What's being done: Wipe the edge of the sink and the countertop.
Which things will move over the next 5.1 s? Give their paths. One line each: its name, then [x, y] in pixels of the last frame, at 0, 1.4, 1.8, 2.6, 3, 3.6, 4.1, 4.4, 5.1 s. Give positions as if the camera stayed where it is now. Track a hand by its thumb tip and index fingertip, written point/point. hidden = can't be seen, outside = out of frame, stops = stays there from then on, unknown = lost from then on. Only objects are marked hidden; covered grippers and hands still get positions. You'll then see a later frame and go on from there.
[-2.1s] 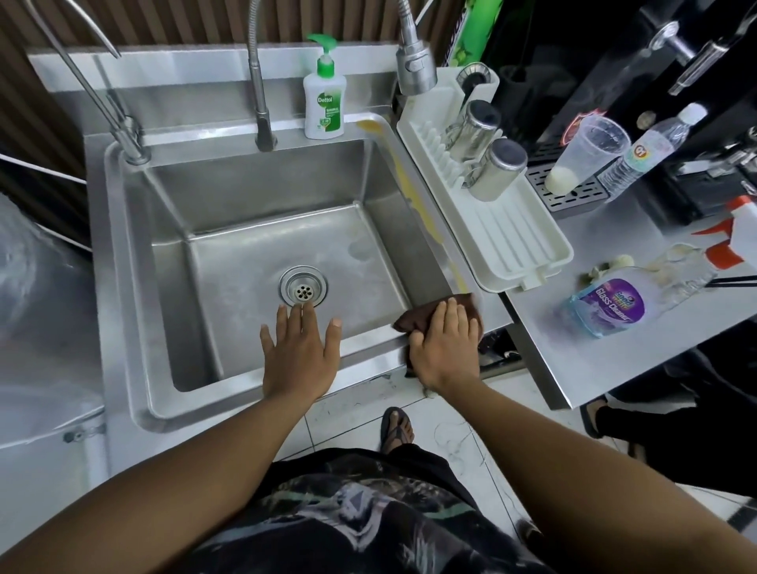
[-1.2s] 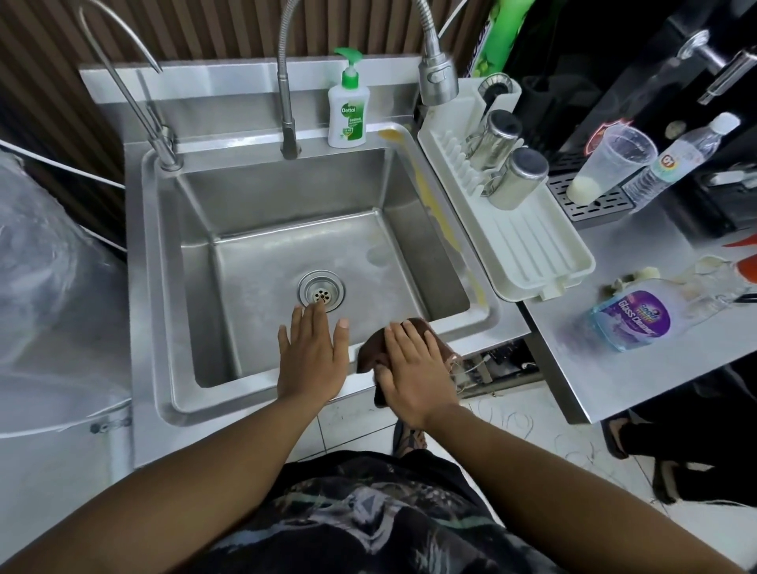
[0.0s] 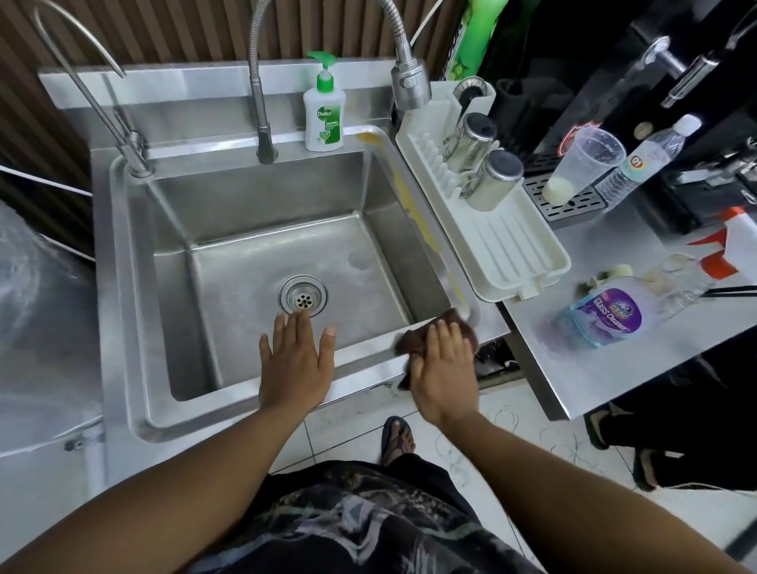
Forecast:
brown cleaning cloth: [434, 335] [441, 289] [440, 317] [369, 359] [388, 357] [317, 378] [264, 398] [230, 410] [231, 404]
left hand: [327, 331]/[300, 310] [328, 331]/[303, 308] [330, 332]/[310, 302] [320, 330]/[305, 305] [383, 348]/[370, 340] [314, 365]/[298, 372] [255, 379]/[243, 397] [225, 394]/[203, 416] [232, 437]/[216, 392]
right hand: [421, 351]/[435, 324] [424, 305]/[441, 276] [406, 327]/[447, 297] [371, 312]/[371, 313] [393, 330]/[400, 344] [322, 353]/[342, 363] [269, 372]/[295, 383] [237, 388]/[265, 393] [243, 429]/[239, 375]

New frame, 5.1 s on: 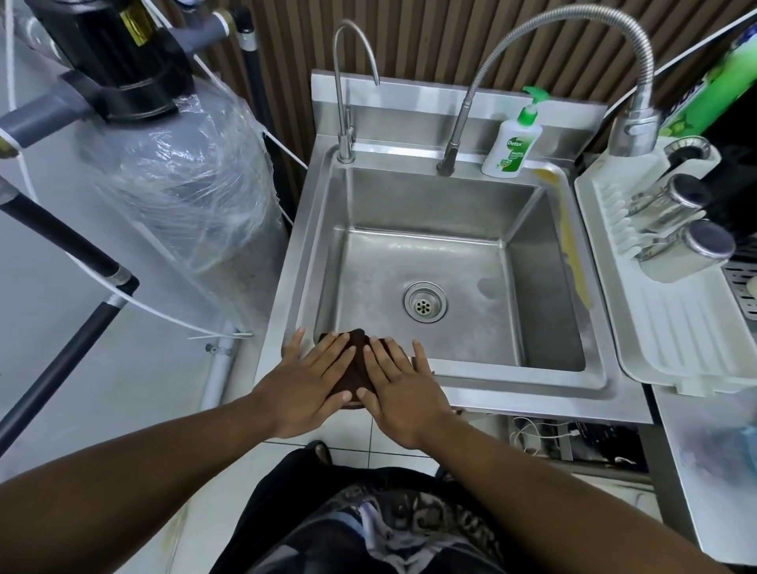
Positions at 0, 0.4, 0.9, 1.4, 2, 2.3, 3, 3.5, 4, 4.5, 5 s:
brown cleaning cloth: [356, 365] [412, 369] [489, 376] [558, 385] [597, 386] [610, 378] [597, 365] [594, 361] [586, 352] [588, 320] [584, 315]
flexible metal faucet with spray head: [580, 12] [580, 12] [580, 12] [580, 12] [580, 12] [580, 12] [580, 12] [565, 29] [525, 22] [492, 33] [489, 39]
left hand: [349, 391]/[345, 349] [400, 401]/[394, 358] [476, 405]/[485, 358] [540, 412]/[545, 366] [581, 408]/[583, 362] [572, 377]/[566, 347] [666, 152]/[581, 128] [627, 155]/[606, 152] [551, 154]/[514, 146] [491, 123]/[411, 166] [484, 123]/[508, 166]
right hand: [363, 388]/[368, 344] [414, 396]/[428, 365] [486, 400]/[508, 385] [552, 413]/[576, 396] [596, 411]/[609, 398] [582, 398]/[605, 377] [588, 385]/[608, 356] [588, 387]/[601, 352] [584, 379]/[596, 344] [572, 343]/[588, 314] [567, 339]/[586, 311]

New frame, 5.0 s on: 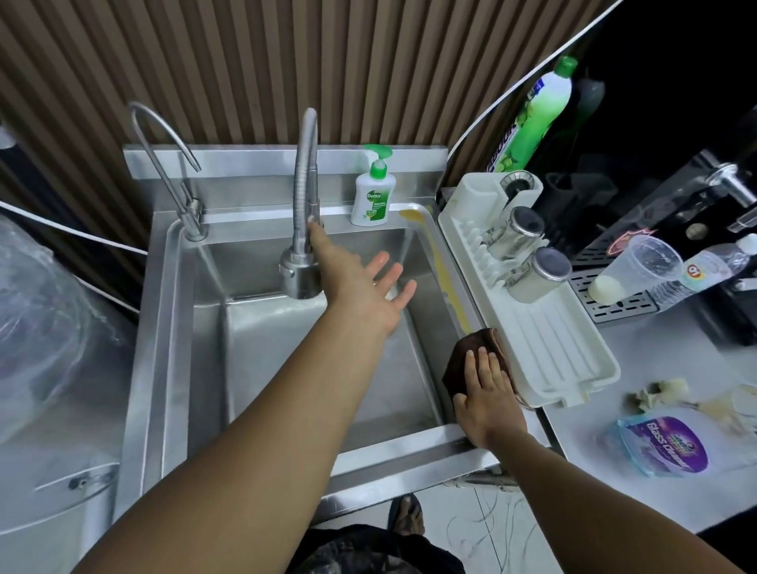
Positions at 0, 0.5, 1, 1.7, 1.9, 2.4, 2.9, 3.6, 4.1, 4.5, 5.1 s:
brown cleaning cloth: [472, 359] [474, 365] [465, 331] [460, 323] [457, 313] [458, 316] [458, 312] [457, 318] [454, 313] [443, 278] [443, 282]
flexible metal faucet with spray head: [309, 121] [294, 119] [285, 126] [274, 135] [269, 132] [263, 133] [260, 129] [300, 126] [270, 120] stops
left hand: [321, 215]/[363, 243] [364, 215]/[314, 171] [363, 206]/[325, 175] [318, 190]/[308, 187] [318, 191]/[306, 186] [318, 190]/[307, 185] [318, 189]/[307, 184] [318, 191]/[306, 183] [319, 191]/[306, 186] [320, 189]/[308, 191] [322, 189]/[310, 192]
right hand: [462, 390]/[473, 351] [459, 398]/[474, 355] [450, 367]/[463, 325] [449, 362]/[459, 323] [442, 350]/[455, 307] [440, 357]/[461, 318] [448, 348]/[459, 312] [450, 350]/[461, 309] [445, 345]/[456, 306] [429, 307]/[444, 267] [428, 314]/[446, 275]

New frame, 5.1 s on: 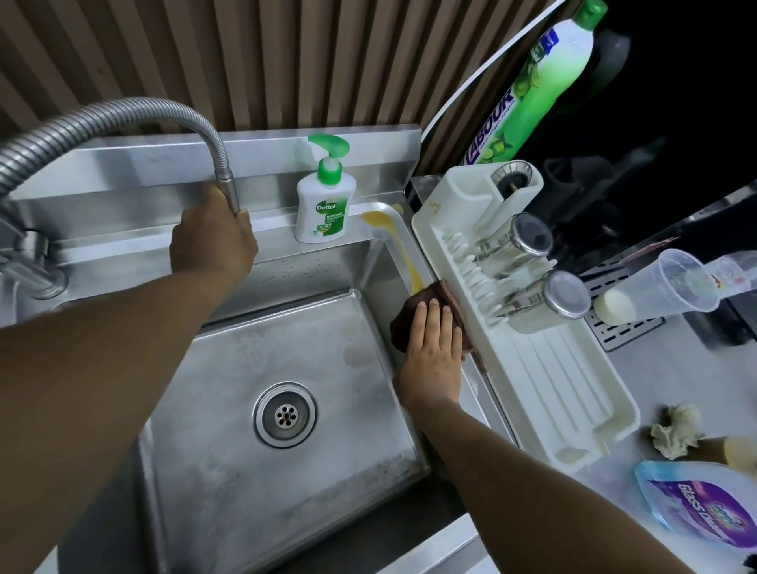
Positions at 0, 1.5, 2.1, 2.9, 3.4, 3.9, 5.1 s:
brown cleaning cloth: [426, 315] [397, 258] [409, 284] [402, 274] [401, 317] [421, 359] [454, 441]
flexible metal faucet with spray head: [118, 112] [84, 106] [89, 94] [130, 81] [157, 79] [189, 96] [211, 129]
right hand: [410, 358]/[428, 306] [387, 290]/[397, 252] [406, 318]/[413, 272] [401, 301]/[401, 257] [398, 348]/[395, 313] [420, 401]/[422, 364] [470, 489]/[468, 480]

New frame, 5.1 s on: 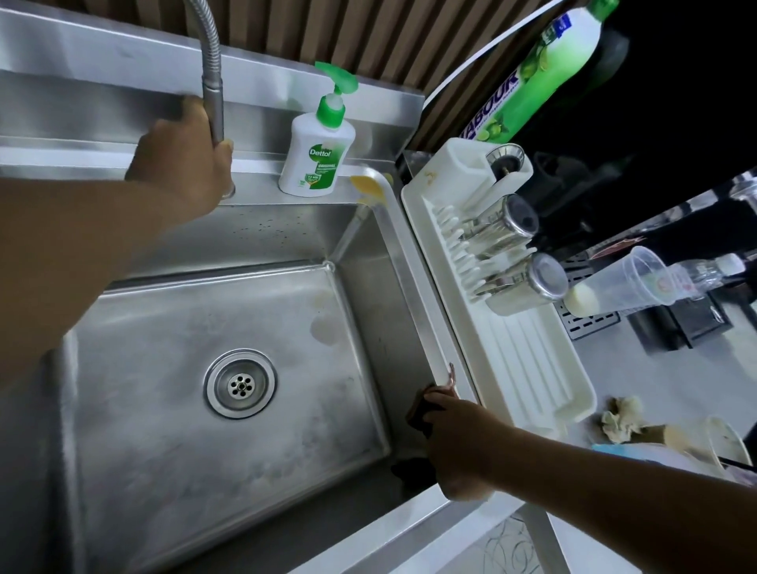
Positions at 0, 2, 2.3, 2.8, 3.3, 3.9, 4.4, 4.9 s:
brown cleaning cloth: [427, 414] [414, 319] [402, 288] [394, 255] [413, 345] [400, 328] [399, 313] [388, 232]
flexible metal faucet with spray head: [206, 28] [214, 107] [213, 77] [212, 60] [213, 77] [212, 61] [212, 51] [193, 8]
left hand: [229, 141]/[205, 128] [191, 105]/[160, 86] [225, 141]/[199, 128] [229, 138]/[204, 124] [227, 138]/[202, 124] [229, 142]/[204, 126] [227, 140]/[203, 126] [230, 141]/[211, 136]
right hand: [441, 461]/[437, 454] [406, 360]/[403, 311] [392, 326]/[395, 277] [382, 292]/[385, 238] [415, 404]/[404, 369] [398, 373]/[388, 345] [398, 356]/[386, 317] [377, 265]/[387, 217]

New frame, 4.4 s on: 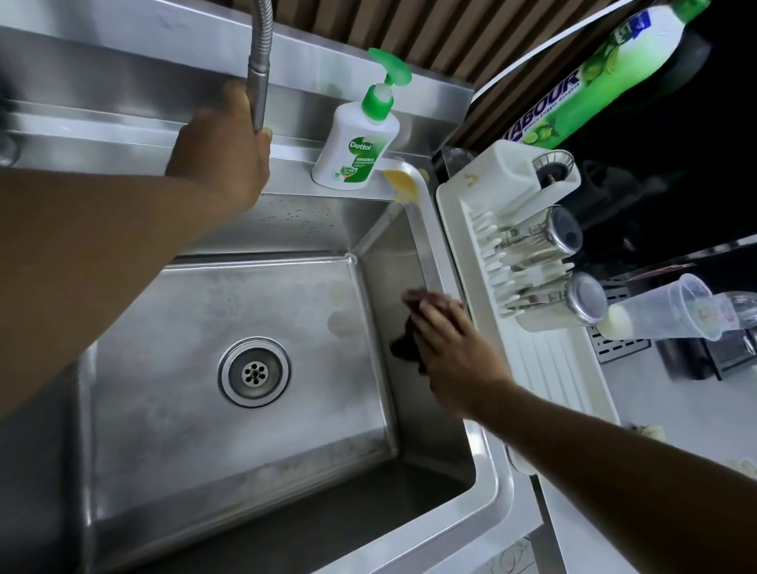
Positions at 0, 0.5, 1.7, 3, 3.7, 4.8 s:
brown cleaning cloth: [423, 320] [419, 234] [420, 199] [415, 170] [397, 179] [407, 169]
flexible metal faucet with spray head: [261, 30] outside outside outside stops
white and green Dettol soap pump bottle: [357, 138] [357, 138] [357, 138] [313, 139] [253, 167] [235, 180]
left hand: [265, 126]/[241, 108] [269, 127]/[249, 121] [271, 134]/[256, 130] [344, 149]/[319, 121] [290, 178]/[263, 142] [264, 195]/[242, 147]
right hand: [419, 364]/[409, 322] [405, 267]/[419, 218] [388, 231]/[414, 191] [386, 200]/[420, 158] [356, 223]/[387, 164] [372, 202]/[406, 155]

